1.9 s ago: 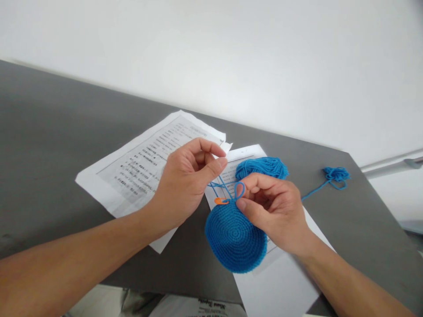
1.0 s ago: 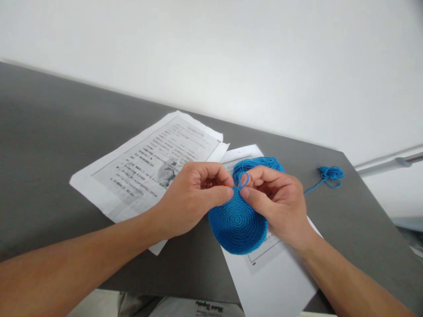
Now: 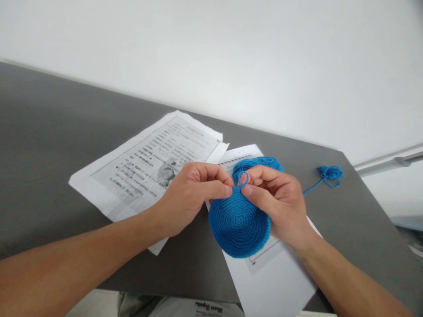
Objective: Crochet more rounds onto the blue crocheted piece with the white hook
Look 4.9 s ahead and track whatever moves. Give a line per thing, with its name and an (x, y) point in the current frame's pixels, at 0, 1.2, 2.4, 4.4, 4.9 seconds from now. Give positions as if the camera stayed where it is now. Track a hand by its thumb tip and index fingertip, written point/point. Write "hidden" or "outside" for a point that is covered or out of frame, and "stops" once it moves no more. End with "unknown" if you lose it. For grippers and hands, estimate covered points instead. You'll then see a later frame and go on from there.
blue crocheted round piece with orange stitch marker: (239, 223) (231, 207) (234, 195) (224, 170) hidden
left hand: (238, 192)/(229, 195) (238, 171)/(225, 179) (232, 180)/(236, 182) (230, 162)/(223, 150) unknown
right hand: (235, 191)/(242, 188) (234, 186)/(240, 184) (240, 183)/(246, 177) unknown

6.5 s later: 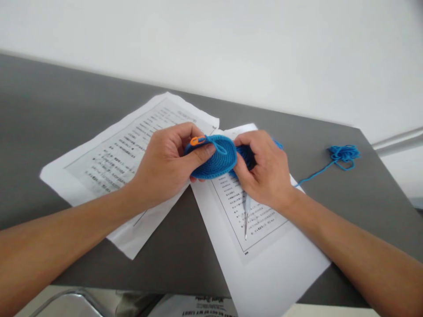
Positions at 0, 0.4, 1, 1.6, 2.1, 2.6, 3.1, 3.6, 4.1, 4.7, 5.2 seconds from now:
blue crocheted round piece with orange stitch marker: (215, 158) (230, 177) (234, 199) (230, 215) (229, 210) (230, 212) (231, 215) (233, 220) (233, 222) (232, 226) (232, 226)
left hand: (218, 151)/(206, 155) (232, 170)/(218, 172) (236, 192)/(232, 195) (234, 195)/(227, 203) (237, 191)/(228, 200) (231, 190)/(218, 206) (234, 190)/(223, 208) (234, 191)/(218, 214) (235, 193)/(217, 216) (237, 195)/(217, 219) (237, 196)/(216, 218)
right hand: (233, 153)/(232, 152) (267, 147)/(250, 147) (221, 202)/(238, 163) (234, 191)/(219, 178) (234, 188)/(242, 192) (237, 181)/(243, 182) (239, 183)/(239, 186) (242, 187)/(244, 189) (240, 188)/(243, 191) stops

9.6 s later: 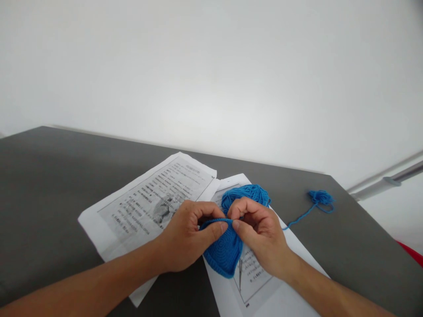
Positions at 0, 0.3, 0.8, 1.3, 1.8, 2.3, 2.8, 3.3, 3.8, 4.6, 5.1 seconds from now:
blue crocheted round piece with orange stitch marker: (224, 249) (224, 250) (225, 252) (226, 253) (225, 253) (225, 256) (225, 257) (226, 256) (224, 255) stops
left hand: (227, 223)/(221, 237) (229, 226)/(222, 238) (230, 227)/(226, 238) (228, 229)/(226, 241) (227, 228)/(225, 240) (227, 231)/(224, 244) (228, 231)/(224, 244) (227, 231)/(225, 242) (226, 230)/(225, 242) (226, 232)/(224, 244) (227, 234)/(224, 247)
right hand: (228, 222)/(234, 225) (230, 222)/(236, 225) (231, 225)/(237, 226) (233, 225)/(238, 228) (231, 226)/(236, 228) (233, 228)/(237, 231) stops

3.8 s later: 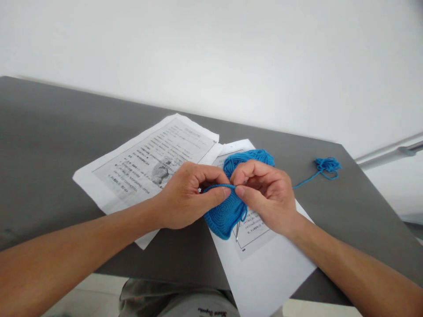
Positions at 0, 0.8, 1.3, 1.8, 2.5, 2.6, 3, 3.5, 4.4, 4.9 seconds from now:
left hand: (228, 191)/(226, 202) (228, 193)/(226, 204) (229, 195)/(225, 206) (228, 188)/(223, 199) (232, 190)/(225, 202) (232, 191)/(225, 203) (233, 193)/(225, 205) (234, 194)/(223, 205) (233, 198)/(221, 208) (233, 197)/(220, 209)

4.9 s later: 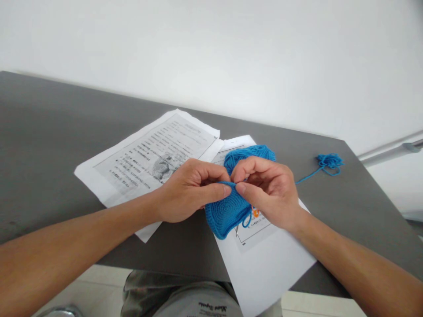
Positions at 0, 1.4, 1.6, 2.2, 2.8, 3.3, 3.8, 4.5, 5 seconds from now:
blue crocheted round piece with orange stitch marker: (227, 210) (227, 199) (227, 200) (227, 201) (226, 201) (227, 205) (227, 205) (227, 206) (231, 206)
left hand: (233, 191)/(220, 202) (229, 179)/(216, 194) (229, 181)/(217, 195) (228, 180)/(216, 195) (227, 184)/(216, 197) (228, 186)/(217, 199) (229, 188)/(216, 199) (229, 189)/(215, 200) (232, 192)/(217, 200)
right hand: (234, 187)/(239, 187) (237, 179)/(243, 180) stops

